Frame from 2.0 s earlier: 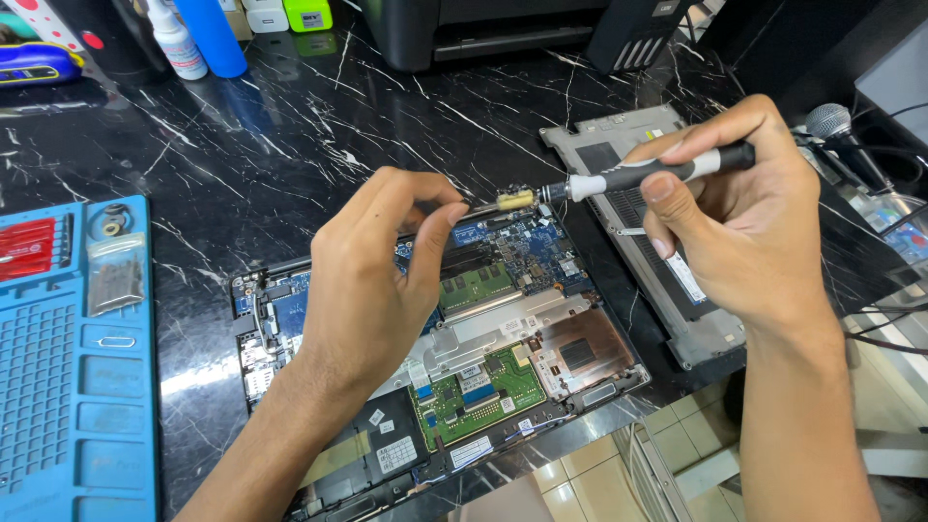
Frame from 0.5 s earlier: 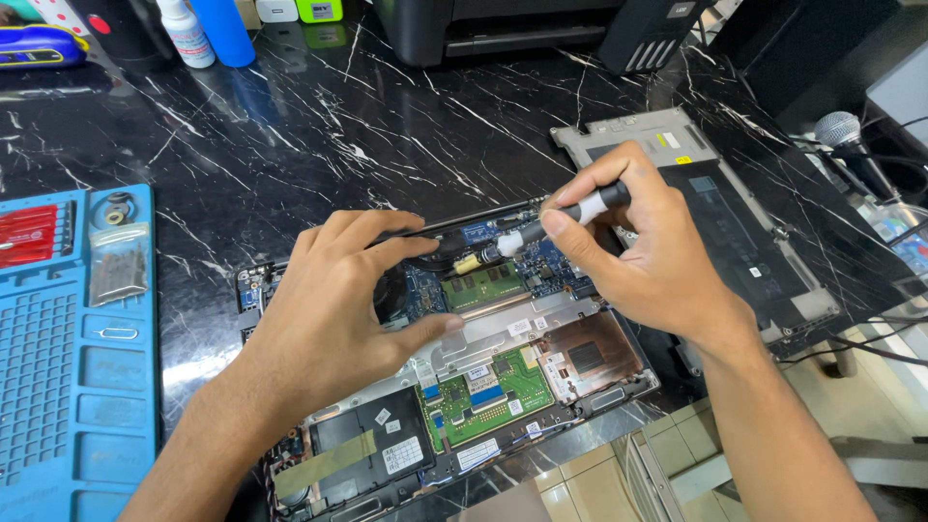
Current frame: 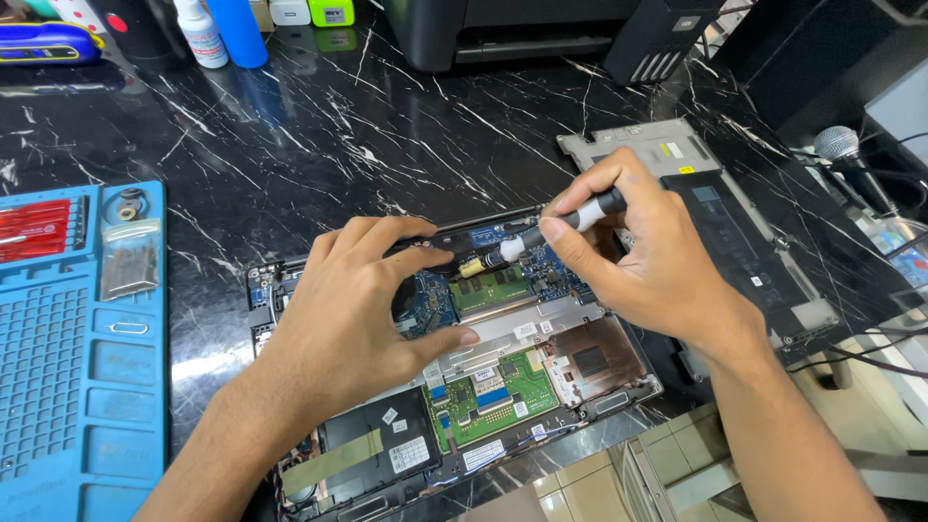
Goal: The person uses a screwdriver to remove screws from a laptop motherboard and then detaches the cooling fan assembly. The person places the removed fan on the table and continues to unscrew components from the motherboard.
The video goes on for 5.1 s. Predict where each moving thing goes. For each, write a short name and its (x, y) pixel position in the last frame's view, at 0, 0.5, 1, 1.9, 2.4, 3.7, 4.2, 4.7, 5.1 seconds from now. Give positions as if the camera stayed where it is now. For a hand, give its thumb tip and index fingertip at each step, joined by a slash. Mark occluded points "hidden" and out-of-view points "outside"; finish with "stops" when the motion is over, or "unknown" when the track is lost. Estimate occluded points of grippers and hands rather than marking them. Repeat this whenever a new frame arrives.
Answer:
black and white screwdriver: (539, 233) (468, 226) (477, 221) (478, 226) (483, 224) (485, 224) (564, 158) (552, 174) (532, 196)
left hand: (474, 345)/(452, 256) (474, 349)/(446, 282) (391, 236)/(428, 208) (323, 227)/(372, 205) (276, 219)/(324, 185) (346, 224)/(379, 205) (425, 233)/(420, 209) (369, 189)/(372, 192) (402, 210)/(413, 206)
right hand: (548, 226)/(565, 206) (464, 228)/(461, 213) (453, 185)/(459, 184) (482, 211)/(455, 188) (479, 196)/(489, 199) (465, 244)/(482, 188) (604, 133)/(630, 127) (598, 174)/(618, 152) (563, 200)/(580, 176)

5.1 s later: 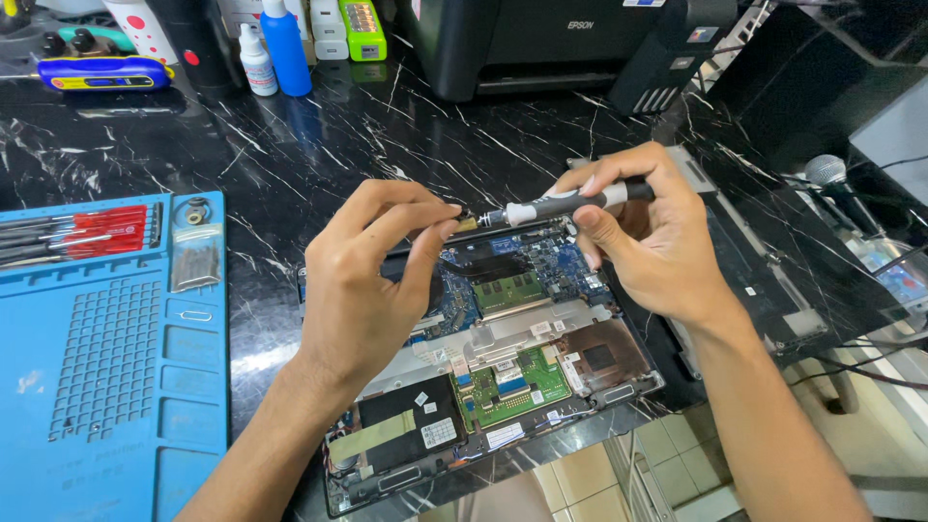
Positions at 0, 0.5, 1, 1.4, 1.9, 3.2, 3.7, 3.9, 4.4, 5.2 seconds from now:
black and white screwdriver: (551, 207) (539, 205) (530, 202) (512, 211) (489, 222) (459, 209) (462, 213) (461, 212) (464, 215) (507, 202)
left hand: (445, 216)/(455, 212) (449, 224)/(470, 217) (397, 223)/(415, 212) (419, 262)/(434, 249) (420, 267)/(433, 256) (315, 213)/(353, 194) (314, 212)/(350, 193) (313, 214)/(349, 193) (336, 216)/(376, 201) (377, 199)/(394, 190)
right hand: (578, 210)/(591, 191) (564, 201)/(578, 178) (545, 187)/(555, 146) (523, 200)/(529, 164) (490, 218)/(484, 191) (437, 183)/(450, 183) (433, 203)/(466, 189) (471, 232)/(455, 184) (488, 221)/(456, 192) (517, 192)/(522, 175)

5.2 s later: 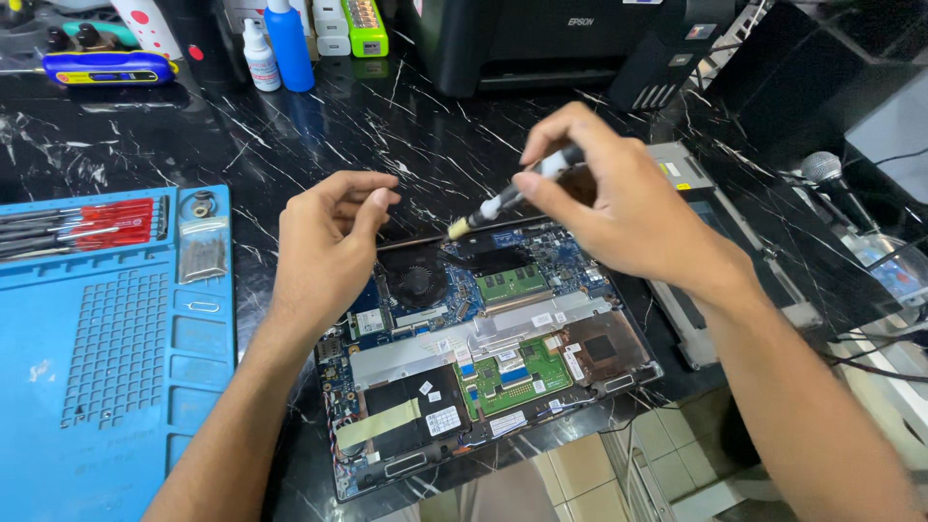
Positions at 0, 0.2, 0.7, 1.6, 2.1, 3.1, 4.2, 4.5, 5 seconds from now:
black and white screwdriver: (512, 194) (563, 185) (564, 196) (531, 198) (518, 206) (374, 236) (385, 250) stops
left hand: (384, 193)/(400, 184) (417, 204)/(437, 192) (455, 217)/(458, 214) (442, 206)/(445, 199) (440, 214)/(442, 195) (306, 271)/(321, 244) (320, 282)/(339, 277) stops
right hand: (522, 185)/(527, 168) (592, 176)/(607, 165) (601, 193)/(611, 183) (564, 202)/(577, 184) (548, 207)/(565, 188) (373, 212)/(398, 188) (391, 223)/(415, 206) (388, 226)/(412, 205) (385, 230)/(410, 210)

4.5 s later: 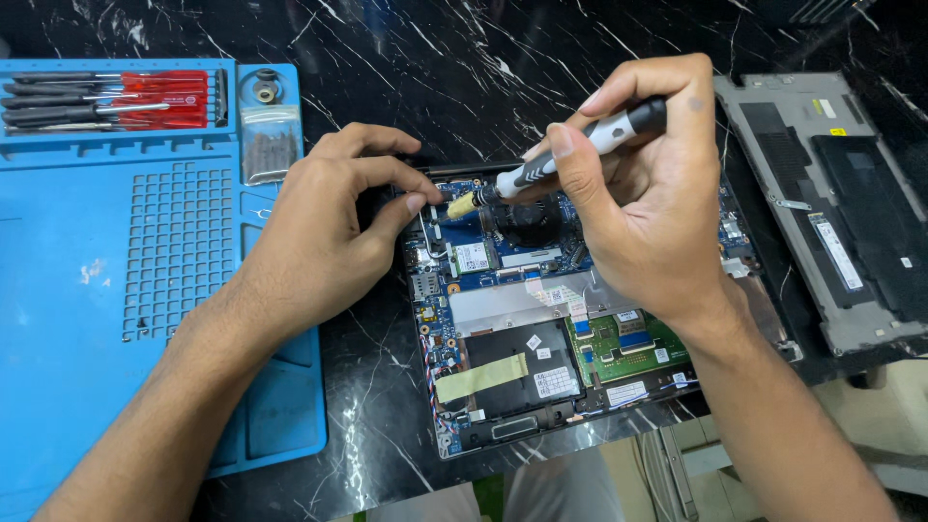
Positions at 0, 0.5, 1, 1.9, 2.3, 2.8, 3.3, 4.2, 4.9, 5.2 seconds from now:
black and white screwdriver: (542, 168) (538, 170) (566, 165) (609, 156) (611, 155) (637, 136) (665, 138) (545, 95) (532, 120) (532, 120)
left hand: (417, 200)/(441, 200) (414, 199)/(441, 197) (415, 202)/(443, 205) (396, 177)/(431, 163) (411, 184)/(435, 172) (433, 196)/(443, 182) (451, 202)/(456, 183) (446, 182)/(464, 163) (433, 180)/(465, 164) (431, 179)/(463, 163)
right hand: (555, 132)/(602, 104) (546, 138)/(592, 112) (581, 121)/(632, 97) (632, 111)/(692, 94) (635, 112)/(697, 96) (671, 88)/(732, 78) (680, 116)/(740, 99) (545, 106)/(559, 54) (503, 198)/(491, 188) (495, 207)/(483, 191)

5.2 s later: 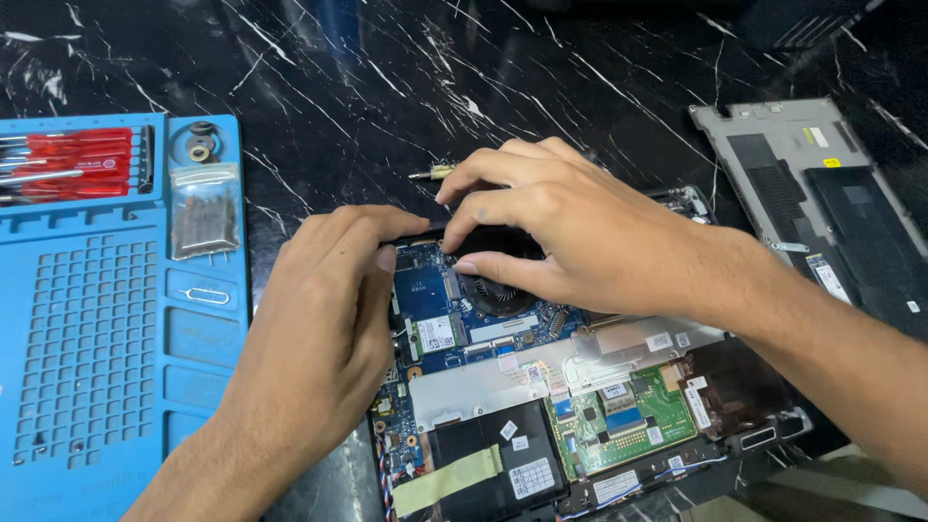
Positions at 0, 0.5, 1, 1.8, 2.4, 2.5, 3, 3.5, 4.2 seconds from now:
laptop cooling fan and heatsink assembly: (499, 287) (499, 287) (499, 287) (499, 287) (501, 272) (501, 272) (504, 270) (510, 274) (513, 274)
left hand: (384, 253)/(424, 230) (402, 260)/(431, 232) (401, 259)/(432, 231) (412, 300)/(458, 250) (406, 301)/(461, 253) (406, 299)/(461, 251) (435, 284)/(446, 233) (472, 311)/(451, 241) (469, 307)/(455, 240)
right hand: (463, 276)/(450, 255) (541, 187)/(525, 145) (565, 250)/(549, 230) (541, 246)/(533, 232) (531, 249)/(534, 244) (531, 249)/(533, 244) (539, 251)/(536, 244) (538, 244)/(544, 245) (539, 240)/(549, 240)

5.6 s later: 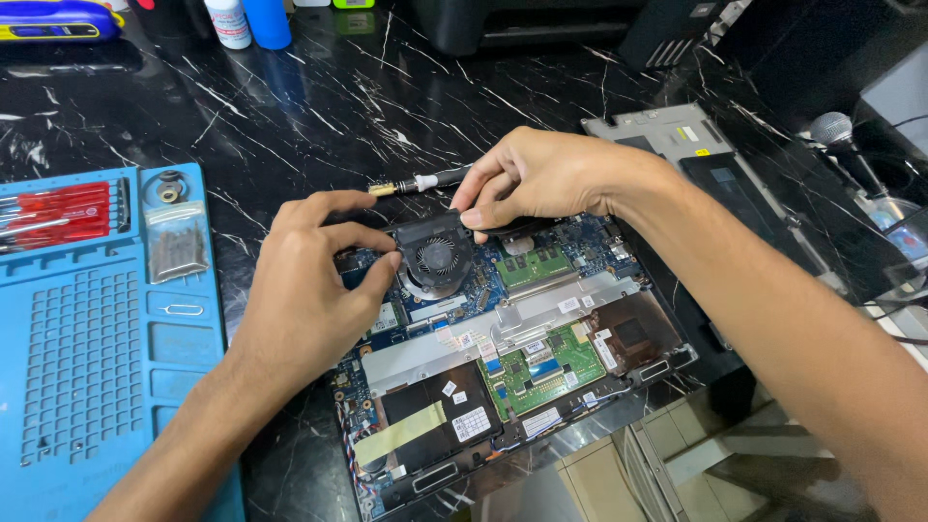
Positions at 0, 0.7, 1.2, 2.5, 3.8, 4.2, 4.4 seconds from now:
laptop cooling fan and heatsink assembly: (438, 251) (437, 251) (441, 251) (462, 235) (432, 195) (379, 162) (337, 142)
left hand: (393, 258)/(397, 250) (389, 249)/(397, 254) (394, 258)/(397, 256) (408, 239)/(437, 237) (419, 221)/(416, 183) (368, 185)/(352, 149) (330, 157)/(294, 135)
right hand: (464, 227)/(457, 219) (466, 226)/(458, 222) (469, 229)/(459, 222) (484, 217)/(464, 212) (546, 108)/(519, 174) (518, 128)/(502, 129) (466, 120)/(464, 104)

